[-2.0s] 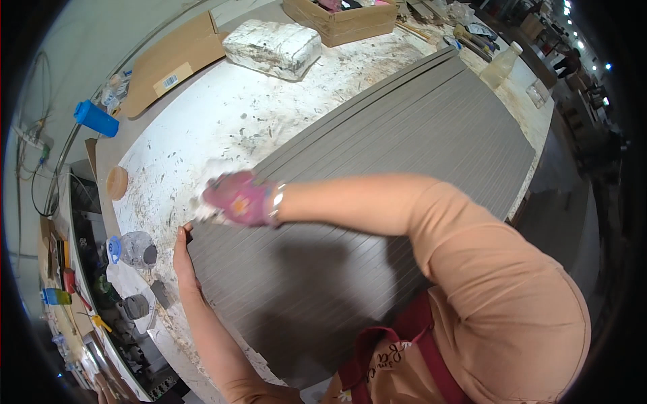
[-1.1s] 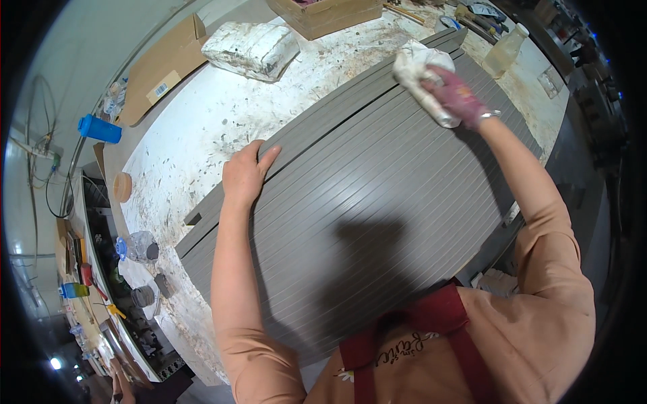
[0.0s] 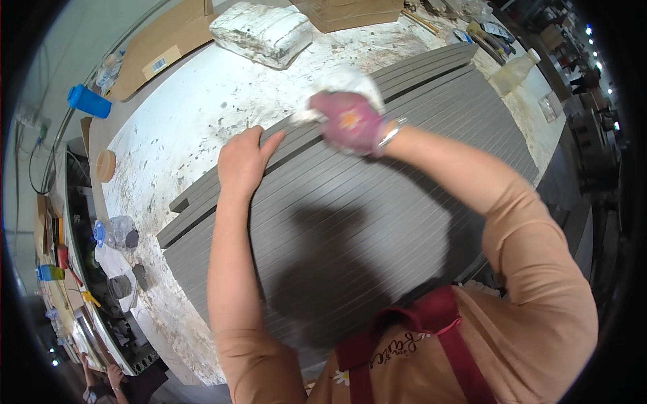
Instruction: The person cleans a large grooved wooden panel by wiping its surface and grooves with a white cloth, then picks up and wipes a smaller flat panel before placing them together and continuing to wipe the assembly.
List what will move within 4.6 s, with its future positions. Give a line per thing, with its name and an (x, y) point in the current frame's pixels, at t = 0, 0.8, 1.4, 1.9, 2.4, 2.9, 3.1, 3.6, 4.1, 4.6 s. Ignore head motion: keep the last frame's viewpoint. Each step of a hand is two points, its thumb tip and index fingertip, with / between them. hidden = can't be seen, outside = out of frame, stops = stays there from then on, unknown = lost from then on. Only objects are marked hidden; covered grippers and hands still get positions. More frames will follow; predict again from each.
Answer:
white cloth: (347, 89) (397, 78) (330, 111) (309, 122) (457, 81) (458, 80) (460, 80) (469, 59) (469, 64) (382, 72)
bunch of long gray wooden slats: (308, 125) (317, 115) (309, 118) (335, 105) (338, 108) (357, 96) (344, 105) (297, 135) (292, 136) (280, 142)
left hand: (281, 134)/(257, 146) (283, 151)/(256, 135) (281, 149)/(254, 133) (261, 137)/(254, 141) (284, 146)/(261, 144) (328, 126)/(300, 113) (296, 146)/(271, 130) (127, 251)/(137, 247) (148, 232)/(146, 229) (144, 218)/(151, 212)
right hand: (322, 121)/(312, 106) (376, 110)/(374, 102) (301, 155)/(300, 132) (290, 165)/(285, 147) (450, 73)/(455, 69) (452, 74)/(455, 71) (453, 73)/(454, 69) (467, 44)/(468, 40) (461, 45)/(468, 38) (397, 82)/(386, 67)

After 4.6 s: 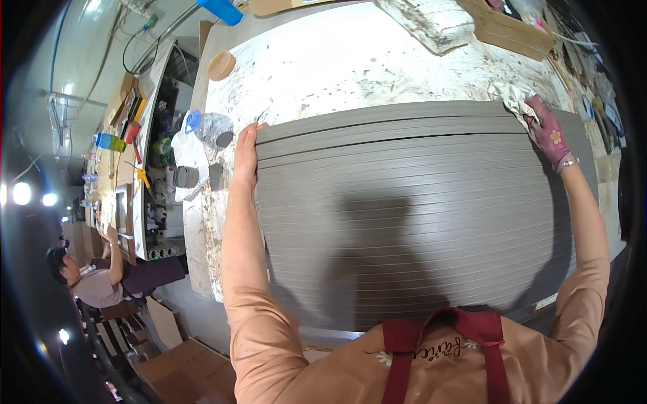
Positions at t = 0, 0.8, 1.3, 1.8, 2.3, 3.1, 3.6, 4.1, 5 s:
white cloth: (518, 104) (324, 114) (314, 126) (260, 142) (291, 125) (248, 150) (332, 101) (327, 104) (361, 98)
bunch of long gray wooden slats: (409, 119) (393, 125) (396, 123) (397, 116) (390, 116) (392, 116) (381, 114) (379, 117) (403, 113)
left hand: (249, 126)/(257, 124) (248, 130)/(277, 126) (258, 136)/(264, 122) (274, 136)/(272, 125) (265, 133)/(270, 126) (268, 142)/(269, 135) (267, 169)/(269, 129) (271, 162)/(271, 126) (266, 178)/(265, 156)
right hand: (526, 120)/(523, 101) (330, 129)/(329, 118) (327, 146)/(320, 134) (265, 156)/(263, 149) (289, 126)/(294, 123) (254, 154)/(245, 142) (332, 91)/(336, 84) (322, 98)/(325, 98) (361, 89)/(374, 75)

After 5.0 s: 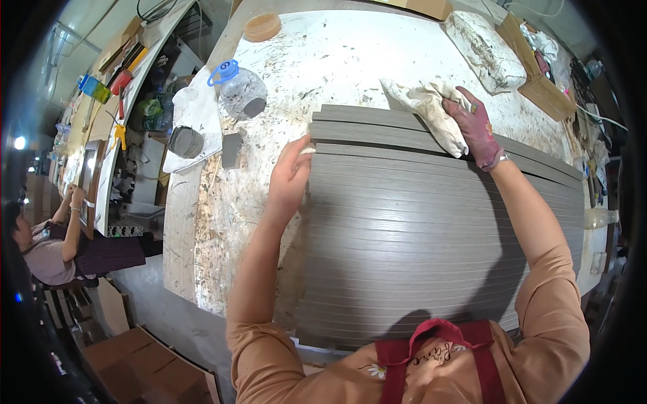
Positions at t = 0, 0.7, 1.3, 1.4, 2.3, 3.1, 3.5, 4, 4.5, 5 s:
white cloth: (433, 109) (432, 112) (319, 107) (342, 106) (549, 198) (551, 197) (550, 200) (550, 198) (548, 194) (500, 207)
bunch of long gray wooden slats: (455, 135) (449, 131) (451, 132) (454, 133) (478, 142) (480, 145) (484, 148) (486, 148) (484, 161) (484, 161)
left hand: (307, 163)/(309, 137) (329, 137)/(331, 101) (325, 136)/(326, 118) (325, 136)/(328, 119) (412, 98)/(399, 85) (482, 143)/(469, 137) (358, 99)/(348, 105) (356, 92)/(348, 95) (232, 181)/(242, 183) (317, 256)/(299, 225)
right hand: (444, 102)/(446, 92) (446, 105)/(446, 93) (356, 140)/(337, 124) (367, 136)/(357, 125) (539, 221)/(543, 210) (541, 221)/(546, 211) (543, 220)/(547, 214) (543, 217)/(549, 209) (541, 212)/(547, 201) (493, 246)/(493, 229)

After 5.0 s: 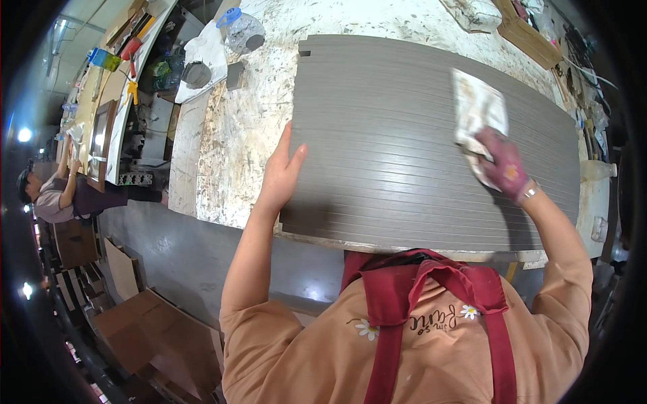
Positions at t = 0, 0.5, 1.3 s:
white cloth: (478, 116) (327, 98) (286, 96)
right hand: (477, 156)/(474, 136) (348, 141)/(341, 126) (299, 126)/(290, 113)

